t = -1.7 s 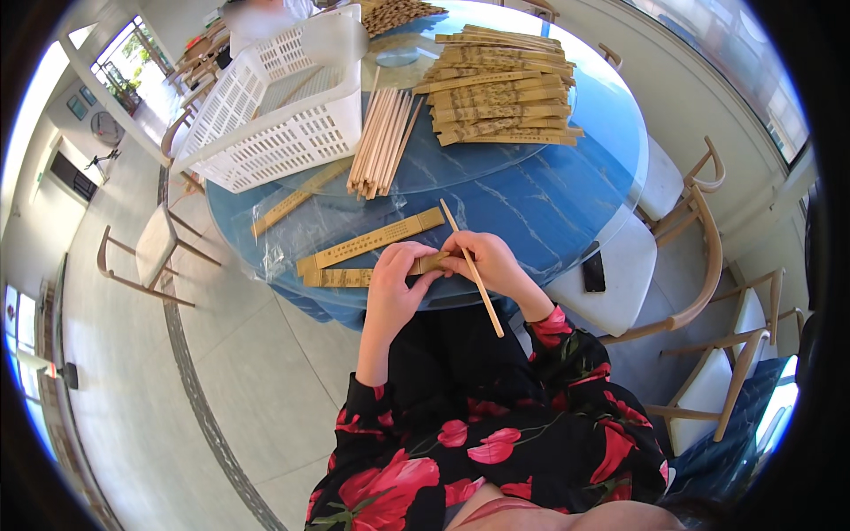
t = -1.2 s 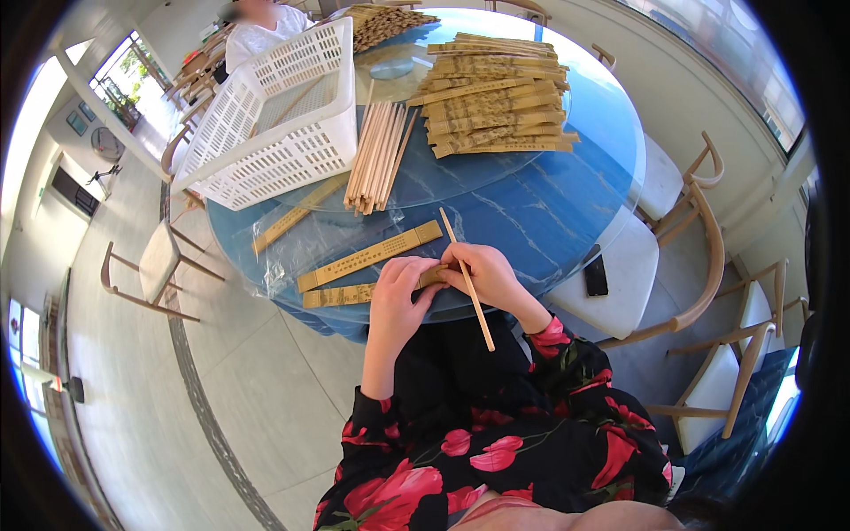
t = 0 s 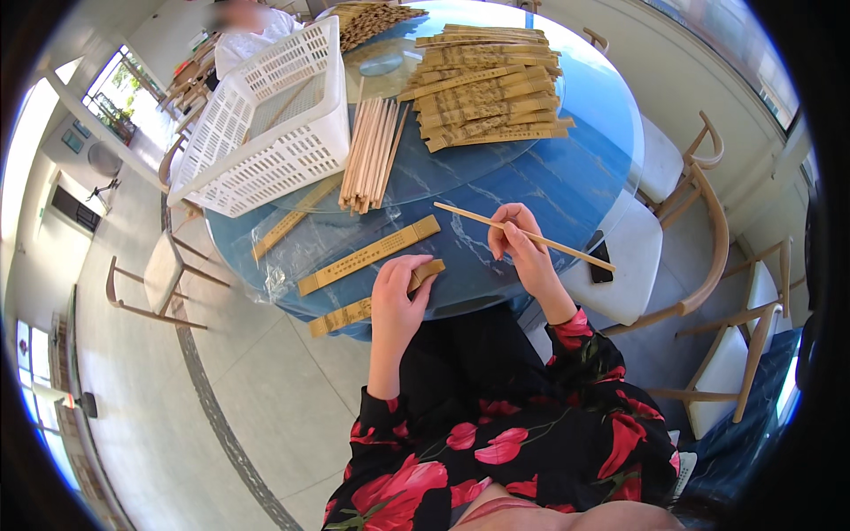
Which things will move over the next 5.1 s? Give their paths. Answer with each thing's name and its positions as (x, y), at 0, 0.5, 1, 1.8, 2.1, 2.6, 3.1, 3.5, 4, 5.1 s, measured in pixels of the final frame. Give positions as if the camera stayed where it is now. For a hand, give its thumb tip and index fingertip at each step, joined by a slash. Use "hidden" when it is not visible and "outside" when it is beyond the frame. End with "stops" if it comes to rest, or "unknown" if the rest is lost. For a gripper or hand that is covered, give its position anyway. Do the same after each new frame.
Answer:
printed brown paper chopstick sleeve: (375, 304) (372, 306) (370, 304) (373, 293) (373, 287) (370, 291) (362, 304) (369, 304) (368, 303) (345, 270)
wooden chopstick: (526, 235) (523, 230) (517, 232) (519, 229) (513, 240) (515, 240) (510, 238) (513, 227) (514, 240) (500, 253)
left hand: (431, 275)/(424, 259) (427, 275)/(416, 259) (421, 272)/(413, 256) (420, 245)/(417, 247) (425, 251)/(426, 246) (420, 259)/(416, 258) (416, 260)/(414, 259) (421, 256)/(418, 255) (421, 254)/(419, 251) (383, 274)/(373, 253)
right hand: (508, 216)/(494, 224) (506, 226)/(497, 240) (496, 232)/(485, 242) (500, 227)/(483, 236) (483, 243)/(466, 252) (485, 242)/(471, 247) (485, 242)/(478, 244) (494, 231)/(487, 238) (493, 234)/(484, 242) (466, 259)/(462, 256)

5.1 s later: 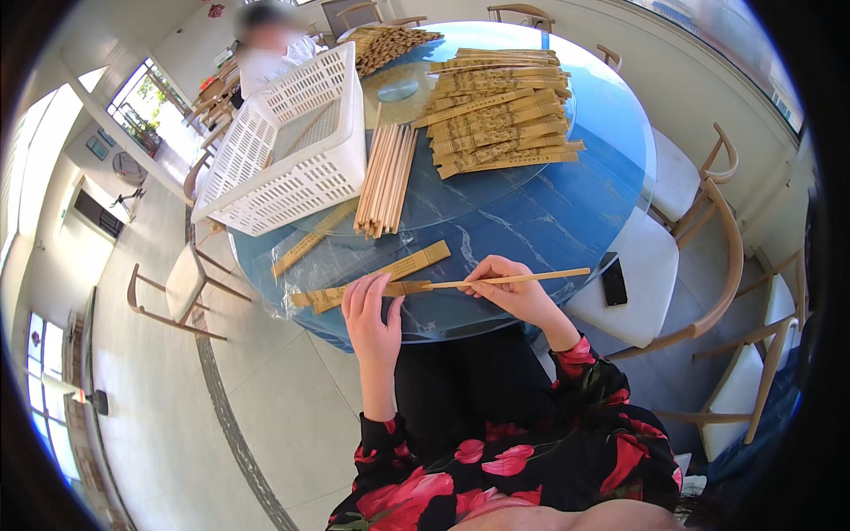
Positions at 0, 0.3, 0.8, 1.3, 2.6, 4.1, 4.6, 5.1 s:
printed brown paper chopstick sleeve: (359, 292) (359, 292) (374, 311) (372, 314) (380, 272) (375, 294) (372, 296) (361, 304)
wooden chopstick: (507, 279) (508, 279) (510, 261) (496, 264) (462, 272) hidden hidden hidden
left hand: (395, 297)/(385, 277) (406, 302)/(401, 276) (426, 292)/(431, 280) (426, 292)/(427, 283) (429, 279)/(432, 276) (447, 298)/(449, 289) (426, 286)/(433, 278) (384, 276)/(395, 278)
right hand: (474, 285)/(471, 282) (476, 282)/(474, 281) (485, 264)/(484, 268) (496, 257)/(485, 260) (476, 267)/(455, 267) (466, 278)/(463, 296) (462, 279)/(462, 295) (415, 237)/(404, 215)

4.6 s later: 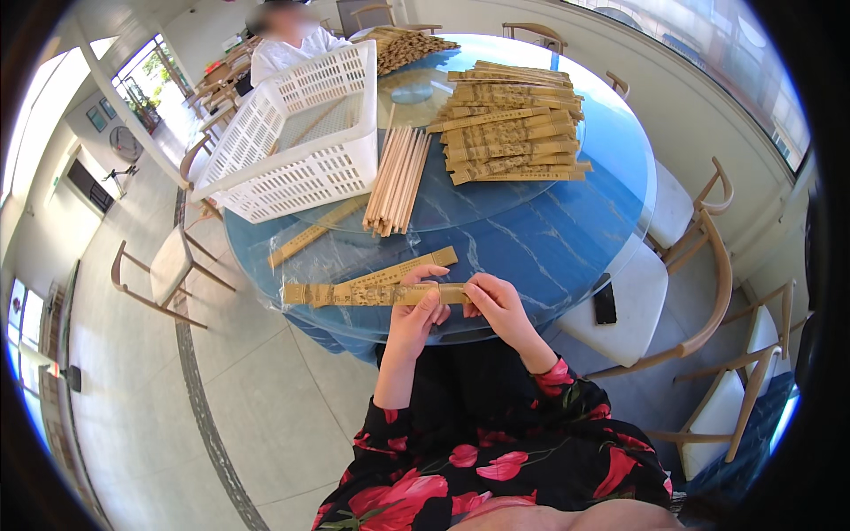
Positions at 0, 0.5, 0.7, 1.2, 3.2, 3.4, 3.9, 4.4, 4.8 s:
printed brown paper chopstick sleeve: (376, 295) (363, 301) (367, 299) (331, 298) (331, 310) (328, 312) (323, 311) (320, 306) (304, 301)
wooden chopstick: hidden hidden hidden (486, 146) (442, 222) (431, 229) (413, 244) (396, 264) (385, 271)
left hand: (432, 288)/(439, 281) (389, 275)/(400, 278) (394, 277)/(403, 279) (350, 271)/(361, 272) (349, 278)/(359, 275) (349, 279)/(356, 276) (351, 279)/(356, 276) (356, 278)/(359, 275) (348, 279)/(355, 268)
right hand: (467, 285)/(465, 301) (420, 240)/(412, 217) (415, 242)/(406, 225) (526, 141)/(526, 136) (492, 166)/(500, 185) (481, 175)/(487, 191) (465, 198)/(473, 212) (450, 218)/(462, 235) (447, 242)/(450, 246)

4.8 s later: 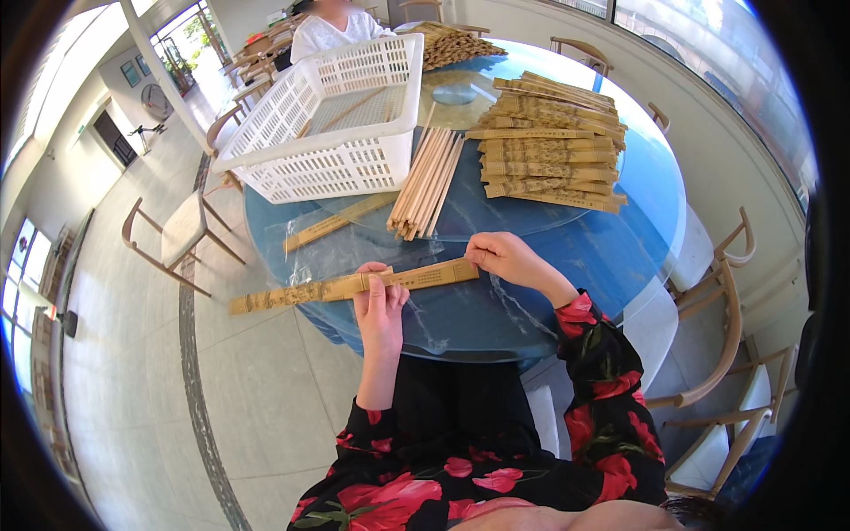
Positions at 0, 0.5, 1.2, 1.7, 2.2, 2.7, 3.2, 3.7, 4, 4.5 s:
printed brown paper chopstick sleeve: (313, 291) (331, 275) (376, 277) (377, 276) (375, 277) (389, 265) (522, 158) (577, 106) (577, 106) hidden
wooden chopstick: (402, 273) (414, 256) (445, 275) hidden hidden hidden hidden hidden hidden hidden
left hand: (364, 276)/(372, 265) (293, 286)/(304, 262) (339, 277)/(352, 265) (345, 275)/(350, 264) (357, 275)/(362, 266) (373, 270)/(381, 249) (390, 273)/(401, 262) (394, 273)/(404, 264) (401, 274)/(409, 268) (410, 269)/(413, 258)
right hand: (471, 254)/(473, 258) (483, 230)/(483, 238) (453, 277)/(426, 266) (453, 270)/(426, 262) (446, 274)/(425, 267) (468, 227)/(455, 235) (588, 159)/(576, 166) (618, 144)/(615, 136) (512, 187)/(511, 179) (454, 270)/(451, 255)

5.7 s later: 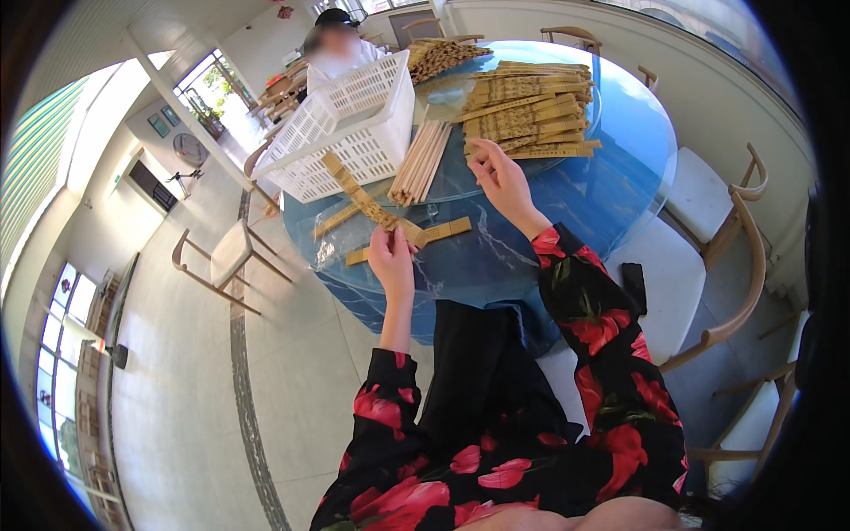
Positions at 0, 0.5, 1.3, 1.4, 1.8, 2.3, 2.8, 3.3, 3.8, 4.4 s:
printed brown paper chopstick sleeve: (368, 206) (385, 226) (384, 245) (379, 244) (384, 250) (388, 250) (376, 249) stops
left hand: (400, 225)/(400, 231) (401, 234)/(400, 234) (421, 252)/(416, 248) (421, 255)/(413, 249) (445, 262)/(438, 245) (443, 263)/(437, 250) (427, 253)/(421, 244) (421, 256)/(414, 246) stops
right hand: (471, 166)/(470, 161) (450, 243)/(449, 243) (442, 244)/(439, 247) (440, 246)/(437, 247) (444, 252)/(444, 255) (444, 253)/(443, 258) (454, 214)/(439, 204) (457, 212)/(451, 209) (445, 225)/(435, 217) (438, 246)/(437, 251)

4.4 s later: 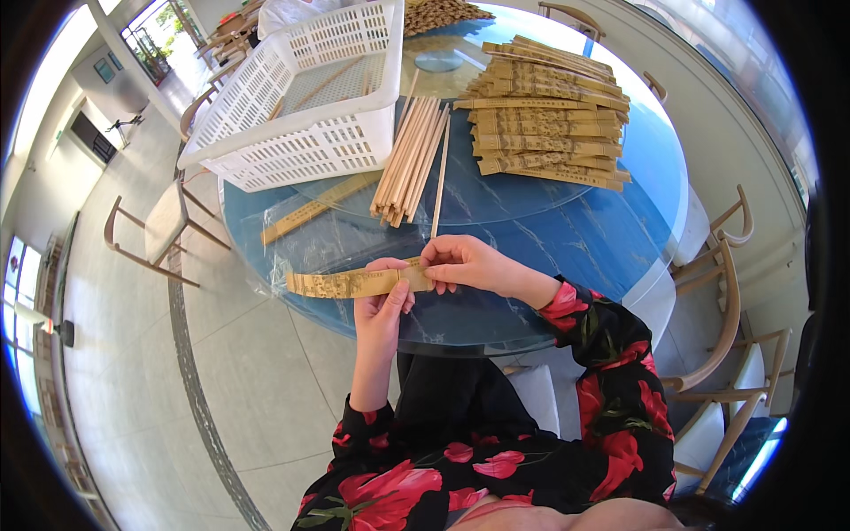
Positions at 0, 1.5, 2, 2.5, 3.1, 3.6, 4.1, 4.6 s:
printed brown paper chopstick sleeve: (356, 284) (360, 292) (351, 290) (346, 294) (346, 292) (327, 297) (320, 291) (340, 276)
wooden chopstick: (441, 178) (443, 175) (498, 160) (483, 210) (467, 217) (397, 269) (392, 269) (425, 276)
left hand: (403, 282)/(399, 264) (420, 289)/(413, 271) (406, 283)/(397, 265) (391, 280)/(383, 264) (382, 278)/(361, 254) (391, 275)/(364, 247) (389, 276)/(368, 249) (415, 280)/(403, 250)
right hand: (426, 271)/(422, 275) (455, 236)/(434, 223) (544, 169)/(546, 162) (561, 148)/(551, 155) (537, 159)/(531, 168) (461, 236)/(450, 240) (461, 242)/(446, 239) (434, 270)/(415, 260)

